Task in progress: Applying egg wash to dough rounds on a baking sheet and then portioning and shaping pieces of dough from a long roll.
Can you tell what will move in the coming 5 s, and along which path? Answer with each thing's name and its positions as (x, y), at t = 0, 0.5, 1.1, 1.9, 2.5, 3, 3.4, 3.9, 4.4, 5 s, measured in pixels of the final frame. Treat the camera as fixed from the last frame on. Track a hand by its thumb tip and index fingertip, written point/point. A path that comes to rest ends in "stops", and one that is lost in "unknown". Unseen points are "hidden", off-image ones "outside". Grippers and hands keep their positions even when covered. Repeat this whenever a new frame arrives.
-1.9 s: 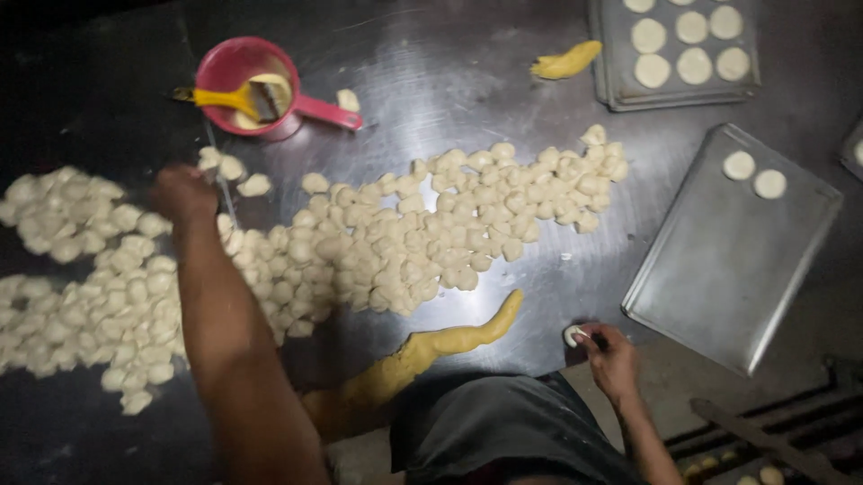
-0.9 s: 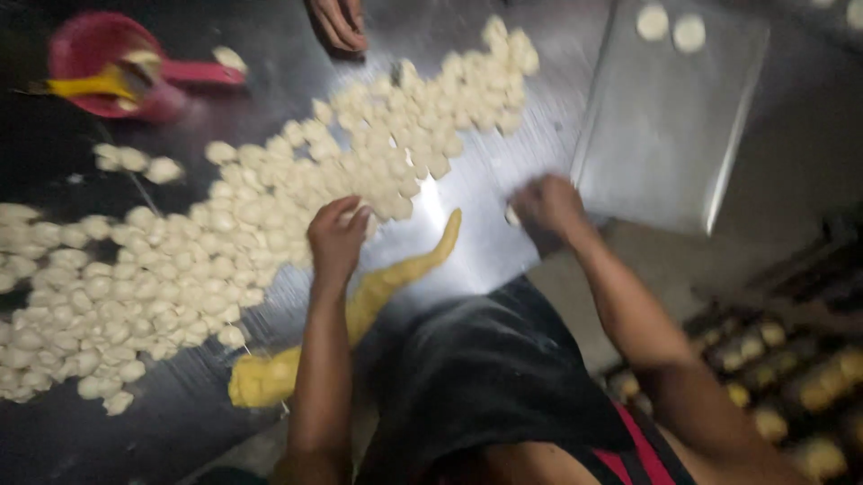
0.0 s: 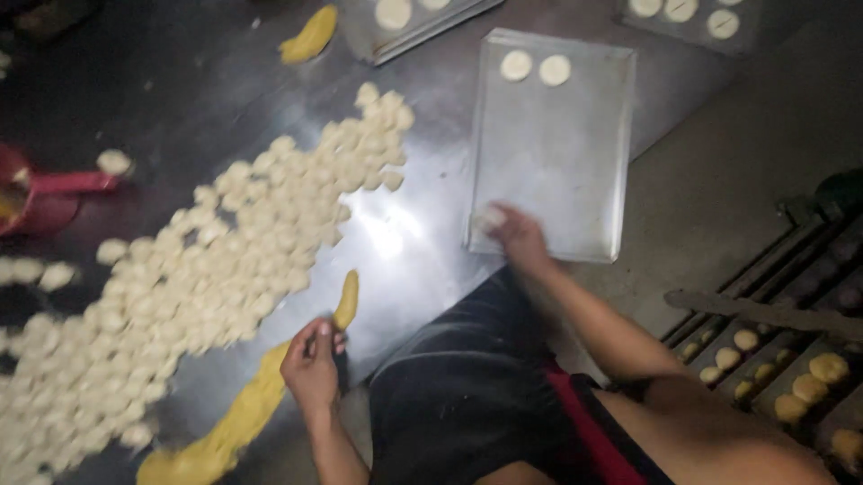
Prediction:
white dough piece: (489, 220) (598, 70) (599, 77) stops
white dough piece: hidden hidden (361, 136) (304, 431) (291, 377) (346, 375) (329, 340) (350, 296) (384, 287) (436, 278)
long yellow dough roll: (267, 388) (267, 388) (267, 388) (255, 401) (255, 401) (264, 393) (257, 399) stops
small yellow filling piece: hidden hidden hidden hidden hidden hidden (365, 269) (346, 298) hidden hidden
left hand: (324, 324)/(323, 319) (389, 260)/(384, 254) (362, 140)/(356, 136) (301, 431)/(283, 431) (289, 382)/(276, 373) (341, 377)/(331, 372) (331, 347)/(325, 337) (345, 303)/(339, 284) (388, 292)/(377, 276) (353, 244)/(344, 241)
right hand: (493, 220)/(488, 211) (578, 91)/(599, 64) (480, 211)/(474, 202) (331, 323)/(307, 275) (372, 297)/(357, 289) (368, 300)/(364, 301) (376, 276)/(357, 266) (352, 292)/(342, 285) (389, 278)/(376, 275) (439, 271)/(427, 264)

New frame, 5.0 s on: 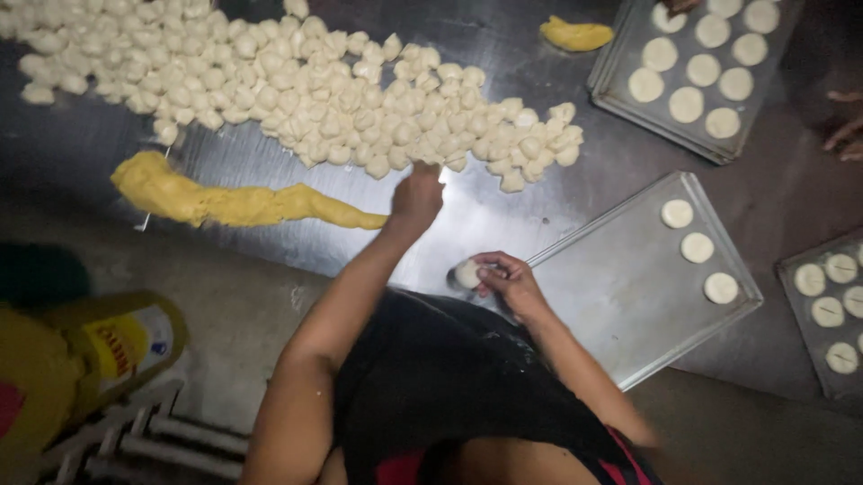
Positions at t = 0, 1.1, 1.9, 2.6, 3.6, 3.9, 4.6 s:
white dough piece: (468, 273) (449, 263) (643, 225) stops
white dough piece: hidden (267, 221) (418, 236) (323, 283) (272, 174) (316, 195) (433, 244)
small yellow filling piece: hidden hidden hidden hidden (336, 198) (369, 208) hidden
left hand: (444, 187)/(440, 178) (292, 236)/(281, 217) (405, 248)/(402, 231) (329, 289)/(320, 272) (327, 209)/(337, 183) (363, 214)/(376, 197) (439, 242)/(446, 231)
right hand: (478, 271)/(473, 258) (448, 212)/(484, 187) (613, 234)/(640, 220) (395, 234)/(392, 220) (342, 209)/(346, 192) (374, 213)/(378, 196) (454, 256)/(450, 242)

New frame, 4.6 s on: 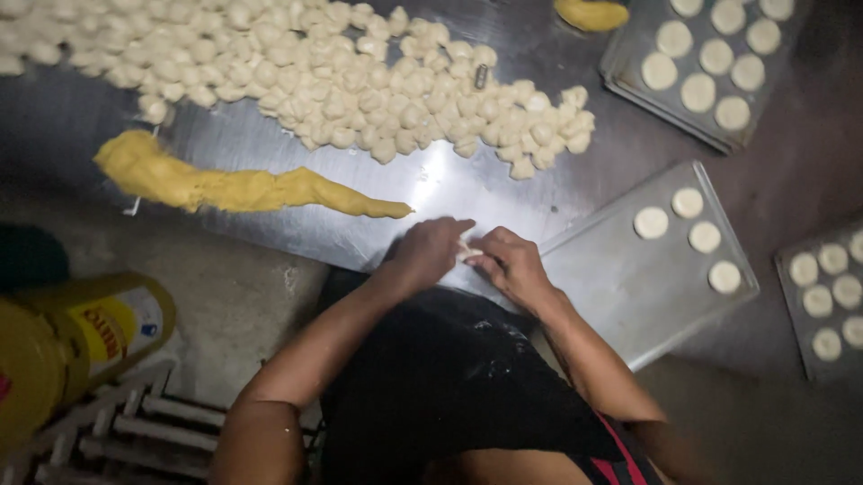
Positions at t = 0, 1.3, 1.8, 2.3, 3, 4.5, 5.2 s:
white dough piece: (467, 251) (458, 241) (590, 268) (668, 253) stops
white dough piece: hidden (291, 190) (374, 227) (417, 237) (285, 273) (478, 252) (453, 254)
left hand: (461, 241)/(468, 229) (299, 195)/(289, 180) (375, 217)/(378, 209) (420, 242)/(422, 225) (284, 281)/(277, 267) (466, 261)/(475, 243) (371, 190)/(374, 177)
right hand: (476, 256)/(472, 241) (454, 191)/(494, 168) (591, 273)/(600, 261) (644, 253)/(658, 243) (384, 223)/(383, 209) (484, 254)/(482, 243) (453, 253)/(451, 244)

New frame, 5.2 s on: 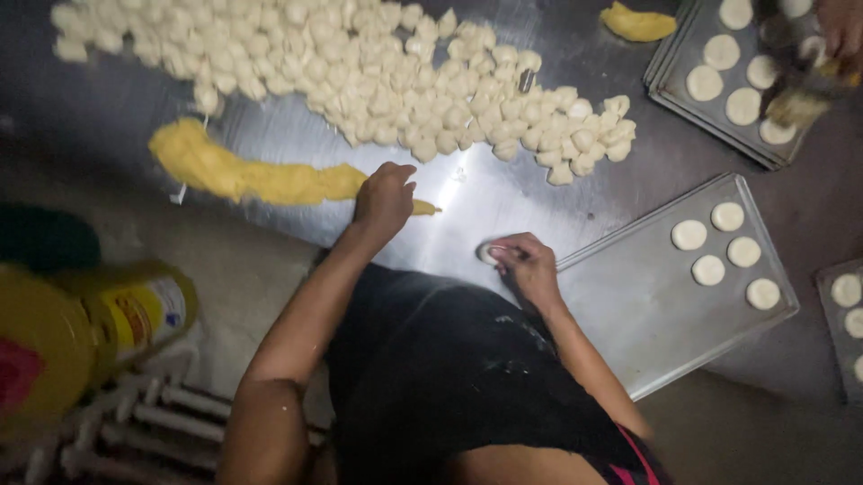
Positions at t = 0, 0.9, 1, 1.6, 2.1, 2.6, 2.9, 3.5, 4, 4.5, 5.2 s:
white dough piece: (491, 253) (485, 249) (490, 244) (734, 308) (724, 303) stops
white dough piece: hidden (349, 197) (364, 197) (436, 217) (398, 210) (322, 270) (331, 212) (398, 183) (443, 201) (459, 223) (471, 228)
small yellow filling piece: hidden hidden hidden hidden hidden hidden (461, 189) (393, 181) (438, 199) hidden hidden
left hand: (417, 186)/(421, 173) (350, 193)/(346, 183) (360, 192)/(357, 176) (435, 214)/(436, 204) (401, 222)/(397, 202) (320, 274)/(312, 259) (329, 216)/(327, 200) (387, 186)/(400, 167) (444, 193)/(450, 182) (456, 211)/(462, 196) (388, 120)/(388, 106)
right hand: (494, 252)/(492, 243) (488, 198)/(522, 170) (490, 211)/(523, 185) (722, 303)/(734, 300) (587, 228)/(592, 217) (411, 216)/(411, 209) (455, 193)/(463, 182) (396, 186)/(403, 170) (437, 208)/(442, 169) (467, 228)/(462, 215) (478, 221)/(483, 221)

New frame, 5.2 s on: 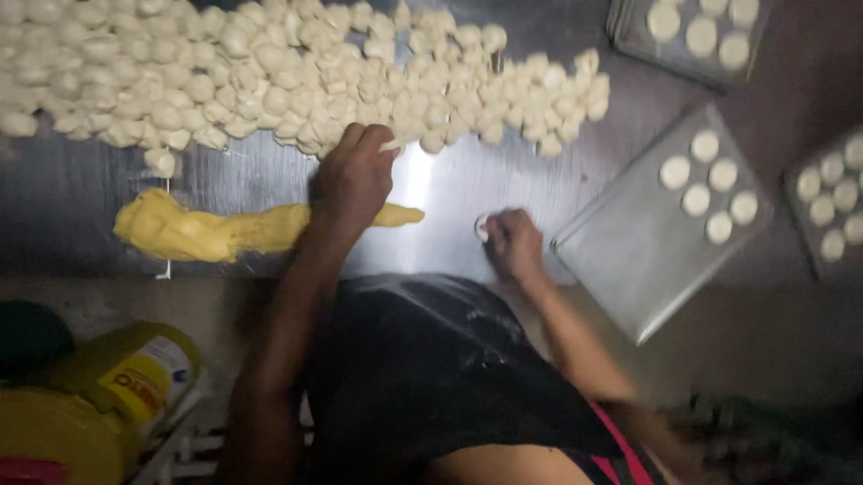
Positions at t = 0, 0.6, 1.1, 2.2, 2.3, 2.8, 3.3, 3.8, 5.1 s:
white dough piece: (483, 229) (477, 232) (635, 212) (641, 198) stops
white dough piece: (388, 144) (298, 222) (406, 225) (255, 282) (254, 288) (229, 263) (282, 238) (336, 239) (448, 198)
long yellow dough roll: (256, 230) (256, 230) (256, 230) (254, 229) (254, 237) (211, 233) stops
thin yellow dough strip: hidden hidden hidden hidden hidden (389, 162) (404, 191) (403, 195) (382, 197)
left hand: (388, 154)/(385, 140) (311, 222)/(285, 198) (428, 231)/(417, 216) (275, 278)/(263, 275) (266, 283)/(255, 281) (243, 260)/(228, 256) (292, 239)/(282, 224) (345, 239)/(333, 225) (441, 202)/(447, 179)
right hand: (490, 222)/(494, 220) (468, 185)/(501, 151) (633, 214)/(641, 205) (303, 189)/(314, 133) (306, 197)/(307, 144) (359, 157)/(373, 106) (408, 204)/(412, 165) (471, 214)/(466, 196) (458, 207)/(459, 176)

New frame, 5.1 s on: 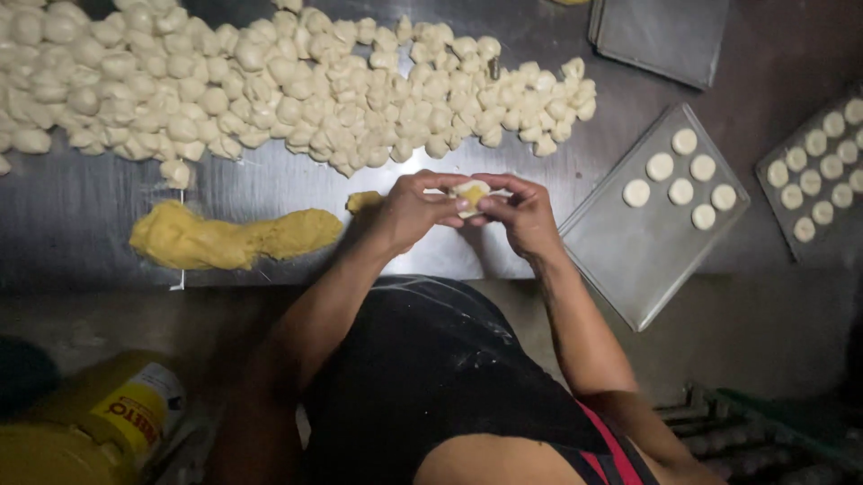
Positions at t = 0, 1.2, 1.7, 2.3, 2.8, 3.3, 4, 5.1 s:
white dough piece: (469, 198) (504, 235) (523, 238) (544, 241) (663, 210) (659, 223) stops
white dough piece: hidden hidden (371, 197) (390, 222) (471, 217) (391, 269) (407, 196) (520, 229)
thin yellow dough strip: (369, 203) (369, 203) (369, 203) (369, 203) (369, 203) (397, 208) (428, 203) (428, 203)
left hand: (466, 201)/(468, 180) (457, 157)/(455, 150) (377, 211)/(364, 191) (393, 233)/(383, 208) (471, 223)/(462, 201) (397, 273)/(380, 257) (404, 203)/(404, 187) (506, 222)/(520, 203)
right hand: (483, 204)/(482, 176) (520, 228)/(516, 221) (496, 186)/(510, 179) (555, 249)/(560, 235) (649, 221)/(667, 209) (473, 210)/(474, 197) (463, 216)/(463, 192) (529, 232)/(522, 217)

